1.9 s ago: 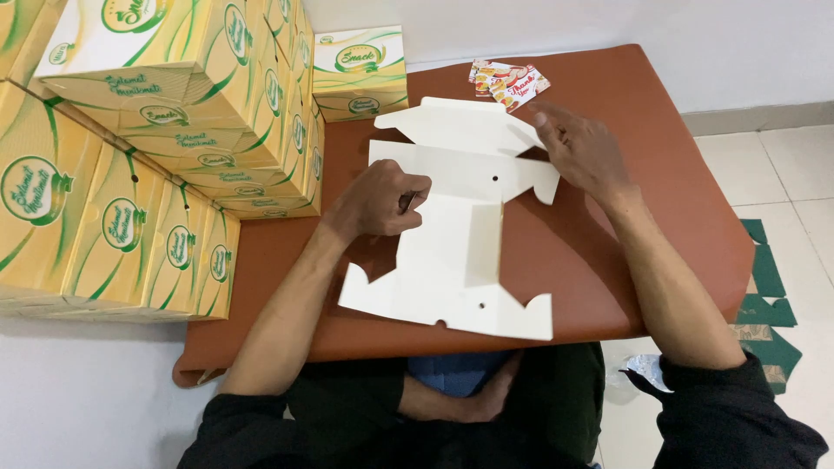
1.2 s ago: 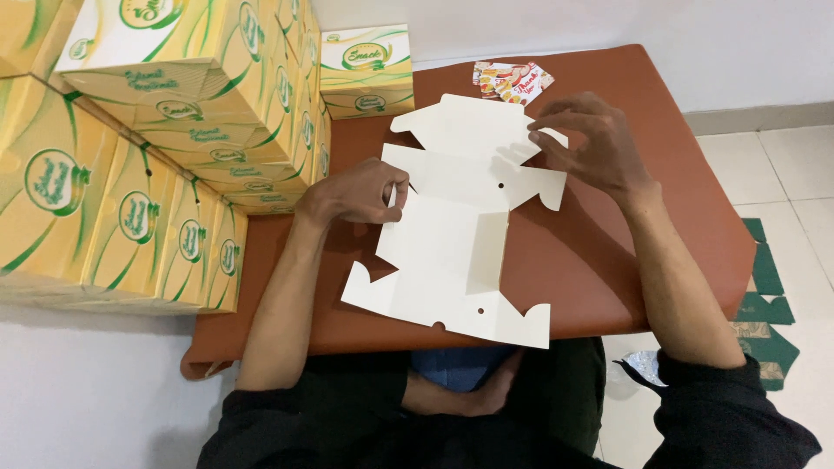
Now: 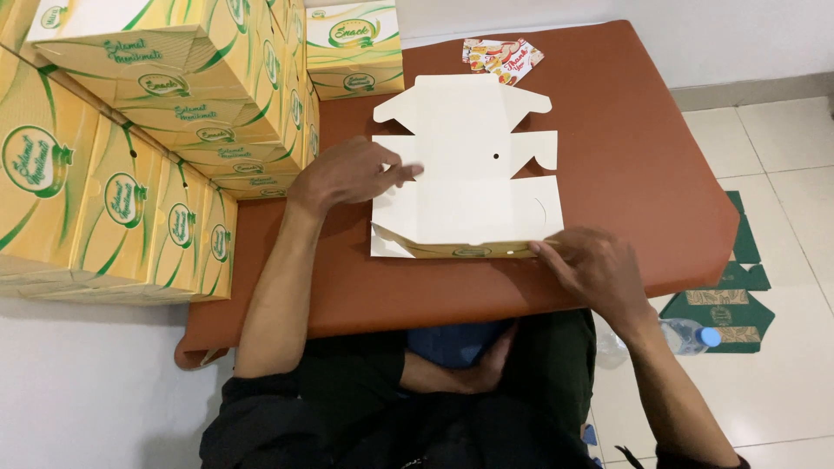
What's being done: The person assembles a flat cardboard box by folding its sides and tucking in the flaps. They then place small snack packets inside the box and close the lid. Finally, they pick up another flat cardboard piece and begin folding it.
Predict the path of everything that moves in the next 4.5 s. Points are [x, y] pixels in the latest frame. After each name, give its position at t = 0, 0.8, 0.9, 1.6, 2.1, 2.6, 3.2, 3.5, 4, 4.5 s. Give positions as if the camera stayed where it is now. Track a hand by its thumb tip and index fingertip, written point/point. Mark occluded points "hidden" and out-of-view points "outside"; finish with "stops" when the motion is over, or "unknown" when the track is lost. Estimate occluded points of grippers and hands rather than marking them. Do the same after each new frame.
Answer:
yellow and white cardboard snack box: [464, 180] [467, 168] [467, 169] [468, 191] [470, 194] [473, 197] [473, 205] [464, 238] [528, 216] [531, 186]
left hand: [423, 165]/[394, 185] [452, 246]/[449, 203] [464, 203]/[448, 209] [458, 221]/[453, 211] [438, 228]/[407, 190] [465, 312]/[414, 256] [415, 301]/[411, 268] [370, 321]/[380, 295] [402, 183]/[418, 168] [429, 137]/[440, 106]
right hand: [532, 245]/[540, 246] [499, 239]/[516, 205] [507, 244]/[516, 208] [502, 331]/[471, 280] [475, 312]/[462, 287] [483, 313]/[465, 285] [523, 301]/[520, 278] [573, 230]/[586, 187] [596, 274]/[598, 246] [548, 301]/[531, 239]

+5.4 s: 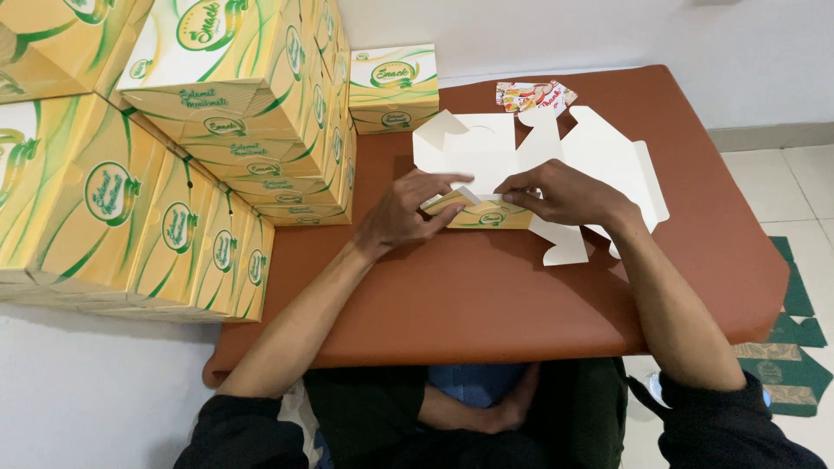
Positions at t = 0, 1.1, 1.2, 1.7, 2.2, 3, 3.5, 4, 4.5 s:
left hand: [465, 206]/[454, 202] [471, 210]/[468, 198] [475, 212]/[468, 199] [478, 213]/[470, 197] [473, 210]/[469, 196] [472, 212]/[470, 198] [476, 219]/[474, 210] [477, 235]/[481, 217] [434, 194]/[455, 191]
right hand: [509, 201]/[492, 202] [567, 212]/[532, 203] [588, 224]/[533, 209] [587, 228]/[534, 201] [533, 210]/[529, 200] [507, 212]/[517, 206] [499, 216]/[500, 211] [524, 230]/[526, 231] [588, 168]/[549, 174]

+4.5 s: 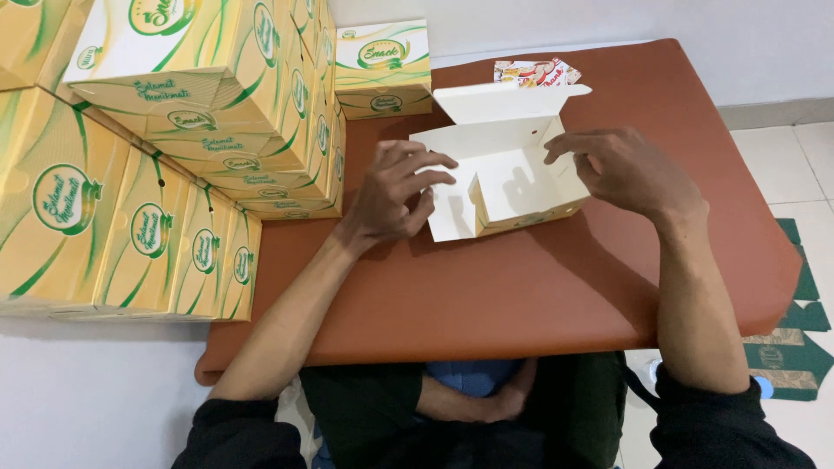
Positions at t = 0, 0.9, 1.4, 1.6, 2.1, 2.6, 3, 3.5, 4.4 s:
yellow and white cardboard snack box: [511, 169] [514, 187] [509, 178] [509, 177] [507, 176] [498, 171] [495, 171] [492, 161] [485, 154]
left hand: [428, 186]/[449, 183] [494, 259]/[484, 256] [489, 225]/[480, 227] [483, 218]/[479, 222] [490, 219]/[491, 202] [487, 218]/[492, 185] [489, 220]/[492, 184] [456, 229]/[507, 210] [469, 202]/[461, 200]
right hand: [592, 156]/[551, 162] [548, 260]/[542, 256] [581, 246]/[552, 240] [578, 248]/[561, 247] [535, 230]/[544, 222] [538, 226]/[559, 223] [531, 229]/[550, 228] [544, 214]/[531, 200] [519, 215]/[526, 207]

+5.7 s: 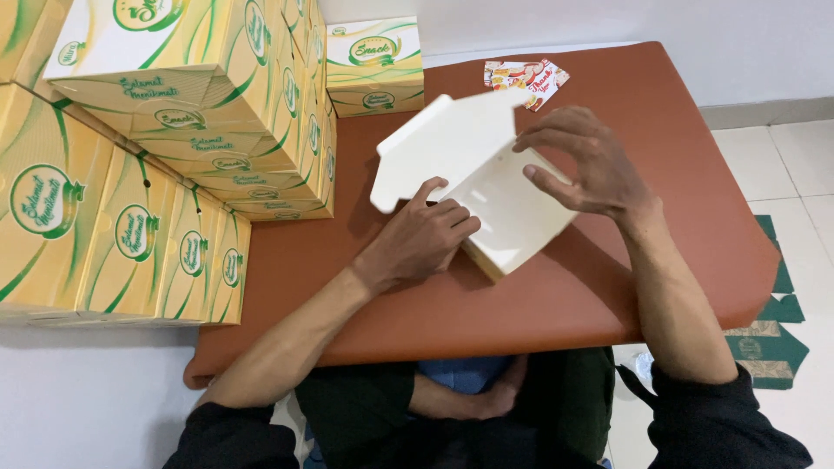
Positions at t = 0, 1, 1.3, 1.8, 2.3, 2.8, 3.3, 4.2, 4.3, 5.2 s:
yellow and white cardboard snack box: [493, 189] [480, 198] [479, 199] [477, 194] [484, 186] [479, 183] [482, 182] [483, 177] [486, 179] [488, 187]
small thank-you card: [543, 82] [543, 86] [540, 83] [544, 84] [548, 77] [548, 75] [548, 86] [554, 107] [551, 97] [596, 60]
left hand: [457, 232]/[471, 228] [419, 197]/[427, 211] [433, 199]/[431, 214] [426, 197]/[432, 212] [428, 194]/[441, 197] [415, 192]/[437, 184] [369, 275]/[353, 228] [445, 164]/[427, 130] [457, 169]/[438, 129] [436, 171]/[431, 153]
right hand: [522, 173]/[521, 148] [545, 127]/[549, 83] [536, 125]/[547, 85] [538, 121]/[546, 105] [534, 111]/[546, 89] [525, 106]/[541, 88] [521, 107]/[543, 87] [518, 110]/[552, 95] [518, 115]/[553, 79] [635, 31]/[628, 39]

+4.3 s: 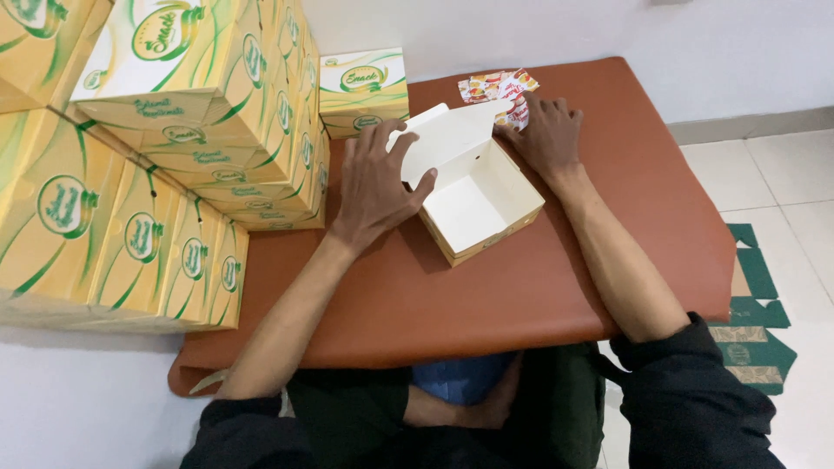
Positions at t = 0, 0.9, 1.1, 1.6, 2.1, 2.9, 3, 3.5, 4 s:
yellow and white cardboard snack box: [469, 189] [471, 196] [469, 196] [466, 195] [458, 155] [457, 167] [457, 168] [455, 164] [447, 163]
small thank-you card: [515, 108] [515, 68] [447, 126] [445, 175] [445, 175] [445, 175] [445, 175] hidden hidden
left hand: [434, 175]/[416, 140] [416, 178]/[411, 162] [414, 180]/[408, 162] [389, 154]/[374, 142] [369, 141]/[356, 109] [403, 163]/[398, 133] [403, 166]/[399, 135] [410, 194]/[404, 140] [424, 184]/[440, 171]
right hand: [496, 129]/[526, 96] [584, 50]/[580, 57] [502, 113]/[498, 111] [550, 74]/[535, 94] [528, 99]/[525, 71] [472, 154]/[473, 116] [478, 150]/[470, 119] [477, 186]/[461, 127] [467, 183]/[446, 160]

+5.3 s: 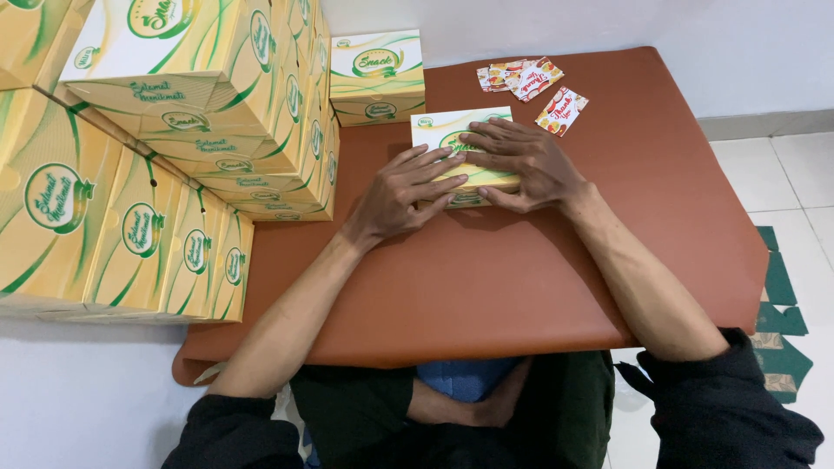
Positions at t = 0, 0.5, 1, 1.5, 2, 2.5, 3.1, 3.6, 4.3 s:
yellow and white cardboard snack box: [464, 156] [465, 155] [409, 79] [380, 58] [370, 45] stops
left hand: [455, 195]/[469, 182] [456, 191]/[468, 183] [396, 125]/[413, 110] [418, 138]/[426, 106] [412, 137]/[401, 96] [412, 155]/[409, 114] [406, 159]/[404, 151] [408, 160]/[408, 142] [405, 160]/[405, 142]
right hand: [478, 192]/[458, 159] [483, 190]/[461, 156] [480, 151]/[488, 104] [477, 162]/[461, 120] [483, 157]/[470, 112] [493, 147]/[490, 128] [634, 170]/[622, 137] [737, 321]/[769, 321] [708, 349]/[717, 352]

